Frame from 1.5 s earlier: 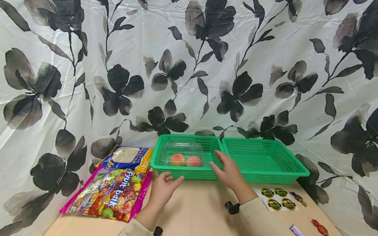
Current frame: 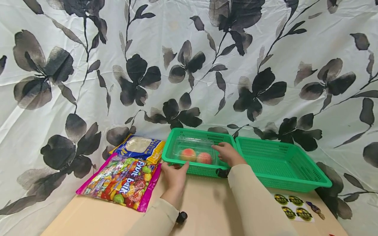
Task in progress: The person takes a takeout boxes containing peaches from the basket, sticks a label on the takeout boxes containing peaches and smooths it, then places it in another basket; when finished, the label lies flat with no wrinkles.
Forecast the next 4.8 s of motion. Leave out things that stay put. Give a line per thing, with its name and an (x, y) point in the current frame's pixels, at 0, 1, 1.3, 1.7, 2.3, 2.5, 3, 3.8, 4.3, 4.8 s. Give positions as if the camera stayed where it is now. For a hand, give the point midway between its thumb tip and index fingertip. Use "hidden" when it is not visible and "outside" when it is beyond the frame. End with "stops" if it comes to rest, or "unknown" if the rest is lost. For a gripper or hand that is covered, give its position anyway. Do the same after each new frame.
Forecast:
clear plastic box of peaches: (194, 151) (196, 148) (200, 143) (208, 146) (214, 176) (214, 187) (211, 196) stops
left hand: (178, 162) (178, 163) (177, 163) (177, 163) (178, 162) (178, 161) (176, 162) (181, 167) (184, 179) (188, 196)
right hand: (215, 146) (215, 148) (221, 141) (232, 145) (241, 175) (242, 186) (237, 196) (239, 193) (260, 187) (271, 193)

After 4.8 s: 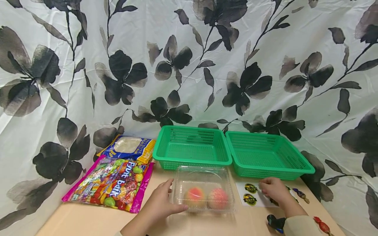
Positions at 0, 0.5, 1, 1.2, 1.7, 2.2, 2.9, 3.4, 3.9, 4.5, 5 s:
black and gold oval label: (250, 188) (250, 188) (250, 187) (253, 186) (256, 184) (255, 180) (222, 177) (208, 176) (206, 178) (204, 183) (203, 183)
left hand: (181, 193) (180, 196) (180, 196) (180, 196) (180, 196) (179, 194) (196, 181) (202, 178) (192, 180) stops
right hand: (260, 184) (258, 192) (257, 190) (259, 189) (261, 183) (259, 181) (226, 179) (213, 179) (213, 182) (213, 186) (213, 186)

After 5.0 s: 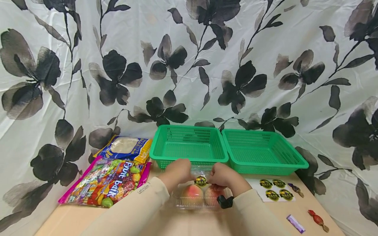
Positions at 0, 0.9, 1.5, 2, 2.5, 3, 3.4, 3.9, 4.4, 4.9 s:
clear plastic box of peaches: (201, 190) (201, 190) (201, 190) (201, 190) (202, 189) (202, 188) (203, 190) (216, 181) (227, 146) (234, 138)
black and gold oval label: (201, 181) (201, 180) (201, 180) (201, 180) (201, 180) (202, 180) (204, 182) (216, 171) (227, 137) (234, 132)
left hand: (190, 180) (192, 174) (176, 171) (175, 183) (175, 192) (174, 193) (174, 191) (183, 178) (197, 146) (215, 135)
right hand: (210, 183) (217, 175) (253, 161) (269, 166) stops

